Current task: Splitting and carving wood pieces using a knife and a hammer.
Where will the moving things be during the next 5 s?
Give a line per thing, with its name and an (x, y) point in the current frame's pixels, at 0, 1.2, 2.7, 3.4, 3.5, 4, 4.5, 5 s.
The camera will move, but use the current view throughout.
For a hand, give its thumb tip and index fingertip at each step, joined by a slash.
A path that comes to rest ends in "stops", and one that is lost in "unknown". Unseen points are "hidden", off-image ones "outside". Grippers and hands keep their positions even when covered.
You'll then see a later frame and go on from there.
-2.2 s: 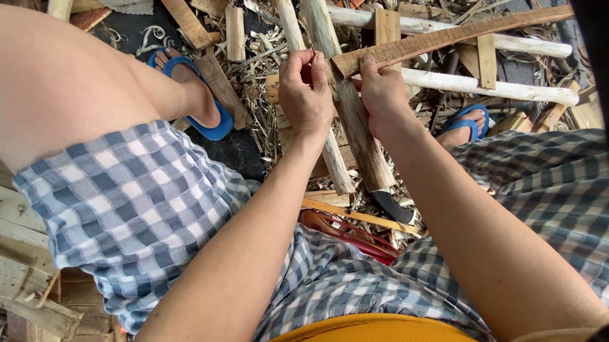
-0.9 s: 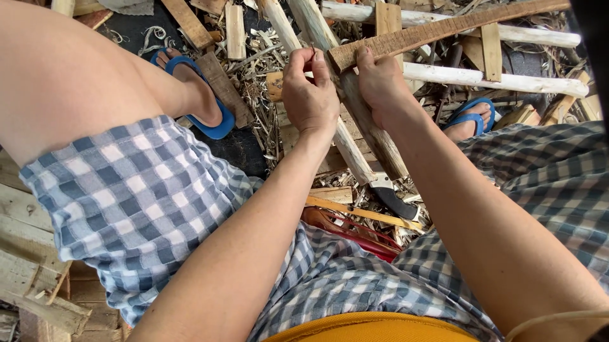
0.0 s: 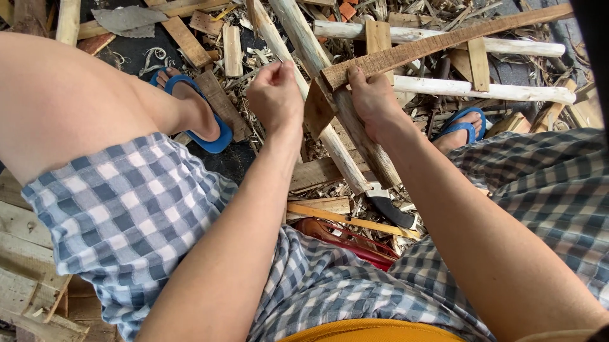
long flat wooden slat: (442, 41) (449, 42) (438, 46) (388, 41) (382, 39) (367, 43) (389, 44) (415, 58)
wooden frame of two peeled poles: (325, 85) (328, 87) (331, 84) (323, 74) (321, 73) (320, 77) (328, 78) (329, 95)
claw hammer with black handle: (442, 69) (442, 69) (442, 69) (388, 105) (392, 105) (398, 106) (402, 103) (390, 122)
small metal nail: (283, 63) (334, 58) (340, 67) (330, 59) (329, 56) (322, 56) (333, 59) (338, 73)
left hand: (289, 65)/(289, 66) (337, 64)/(331, 65) (336, 72)/(335, 74) (328, 63)/(328, 64) (326, 62)/(327, 60) (323, 62)/(321, 60) (331, 64)/(331, 64) (335, 77)/(335, 80)
right hand: (353, 67)/(346, 90) (356, 68)/(348, 91) (384, 75)/(365, 95) (404, 132)/(413, 132) (398, 133)/(414, 133) (401, 127)/(409, 111) (414, 124)/(421, 115) (398, 149)/(401, 142)

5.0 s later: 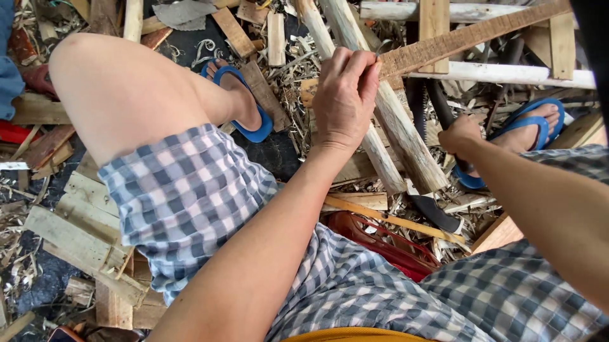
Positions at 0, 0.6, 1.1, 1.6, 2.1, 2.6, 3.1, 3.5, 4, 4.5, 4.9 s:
long flat wooden slat: (476, 34) (493, 27) (500, 24) (508, 20) (550, 20) (548, 29) stops
claw hammer with black handle: (442, 109) (441, 121) (445, 113) (496, 123) outside (465, 132) (447, 143) (511, 120) (474, 131) (473, 113) (474, 122)
left hand: (374, 62)/(374, 66) (375, 62)/(371, 69) (373, 64)/(370, 69) (373, 62)/(369, 69) (374, 69)/(372, 72) (375, 71)/(373, 74) stops
right hand: (450, 140)/(455, 132) (438, 152)/(441, 156) (434, 133)/(438, 137) (471, 120)/(478, 122) outside (454, 162)/(455, 178) (435, 178)/(439, 199) (473, 169)/(479, 156) (436, 127)/(448, 135) (441, 121)/(452, 122) (445, 130)/(455, 134)

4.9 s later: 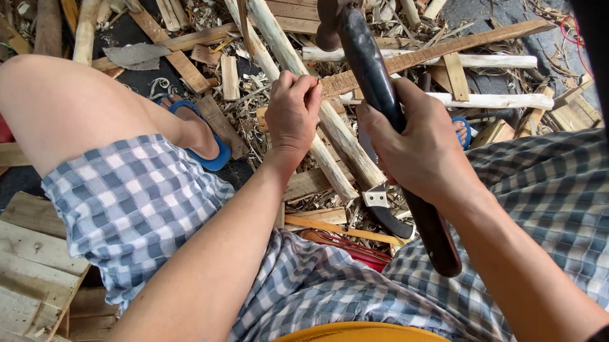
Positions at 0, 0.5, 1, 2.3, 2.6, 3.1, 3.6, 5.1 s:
long flat wooden slat: (435, 51) (435, 51) (437, 45) (432, 46) (430, 45) (429, 46) (414, 51) (412, 52)
claw hammer with black handle: (385, 107) (380, 124) (385, 127) (377, 134) (379, 118) (390, 94) (407, 72) (423, 81)
left hand: (317, 87)/(314, 88) (317, 86)/(314, 86) (320, 81)/(315, 87) (324, 93)/(307, 78) (323, 90)/(308, 78) (321, 95)/(308, 81) (321, 96)/(306, 79) (320, 94)/(306, 74)
right hand: (366, 116)/(375, 119) (358, 131)/(362, 126) (361, 124)/(366, 128) (363, 127)/(364, 132) (362, 110)/(362, 121) (369, 86)/(374, 86) (396, 52)/(398, 56) (399, 71)/(405, 70)

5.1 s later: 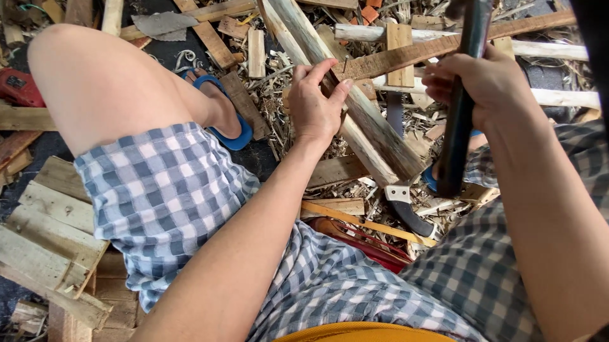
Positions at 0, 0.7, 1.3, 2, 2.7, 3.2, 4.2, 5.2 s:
long flat wooden slat: (457, 43) (470, 40) (472, 36) (467, 39) (470, 38) (465, 40) (470, 35) (473, 37)
claw hammer with black handle: (466, 76) (415, 117) (408, 120) (399, 121) (399, 119) (397, 117) (402, 121) (449, 97)
small metal nail: (344, 66) (354, 69) (358, 71) (352, 72) stops
left hand: (350, 83)/(337, 61) (362, 89)/(345, 63) (360, 89)/(350, 64) (353, 91)/(340, 67) (356, 84)/(340, 68) (360, 83)/(340, 70) (353, 84)/(340, 72) (353, 88)/(340, 72)
right hand: (441, 64)/(447, 62) (388, 129)/(397, 117) (379, 134)/(388, 120) (378, 138)/(389, 124) (376, 137)/(383, 121) (371, 131)/(378, 113) (389, 117)/(386, 123) (412, 65)/(421, 94)

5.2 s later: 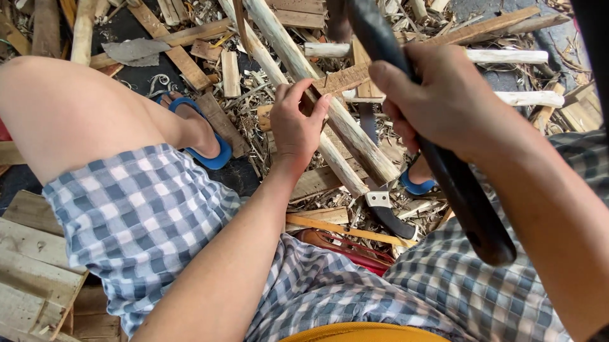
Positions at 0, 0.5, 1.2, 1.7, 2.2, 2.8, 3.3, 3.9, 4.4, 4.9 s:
long flat wooden slat: (433, 44) (382, 66) (448, 39) (428, 47) (423, 50) (421, 50) (413, 49) (412, 49) (426, 45) (417, 46)
claw hammer with black handle: (411, 100) (437, 74) (421, 106) (415, 106) (407, 107) (387, 129) (389, 125) (405, 111) (410, 98) (404, 72)
right hand: (375, 73)/(386, 99) (371, 42)/(379, 57) (375, 79)/(383, 92) (385, 88)/(379, 85) (379, 92)/(373, 91) (363, 119)/(359, 110) (367, 115)/(360, 99) (370, 90)/(375, 93) (384, 81)/(391, 69) (394, 59)/(396, 58)

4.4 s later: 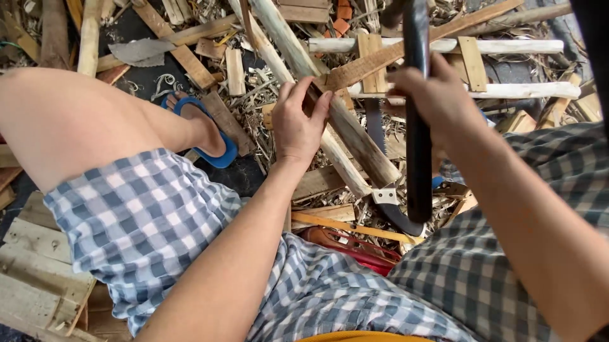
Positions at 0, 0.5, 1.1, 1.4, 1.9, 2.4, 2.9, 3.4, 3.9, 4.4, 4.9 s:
long flat wooden slat: (433, 35) (424, 36) (426, 41) (427, 44) (436, 54) (433, 51) (435, 46) (434, 44) (426, 49) (443, 44) (439, 46)
claw hammer with black handle: (417, 90) (411, 64) (415, 72) (416, 74) (415, 79) (416, 78) (414, 79) (414, 80) (435, 83) (404, 131) (389, 139)
small metal nail: (329, 78) (326, 78) (323, 78) (325, 80) (325, 79) (322, 79) (320, 82) (321, 81) (320, 81) (318, 83) (318, 89)
left hand: (332, 89)/(314, 78) (330, 91)/(314, 77) (326, 90)/(310, 76) (329, 92)/(313, 77) (328, 92)/(312, 73) (324, 92)/(310, 74) (323, 95)/(310, 77) (322, 98)/(308, 78) (322, 97)/(309, 77) (320, 95)/(314, 90) (317, 102)/(308, 84)
right hand: (390, 74)/(397, 61) (401, 51)/(402, 50) (404, 50)/(406, 49) (409, 54)/(410, 54) (408, 57)/(410, 57) (411, 53)/(411, 58) (410, 54)/(410, 57) (409, 57)/(409, 58) (421, 60)/(424, 55) (374, 129)/(376, 130) (356, 122)/(354, 113)

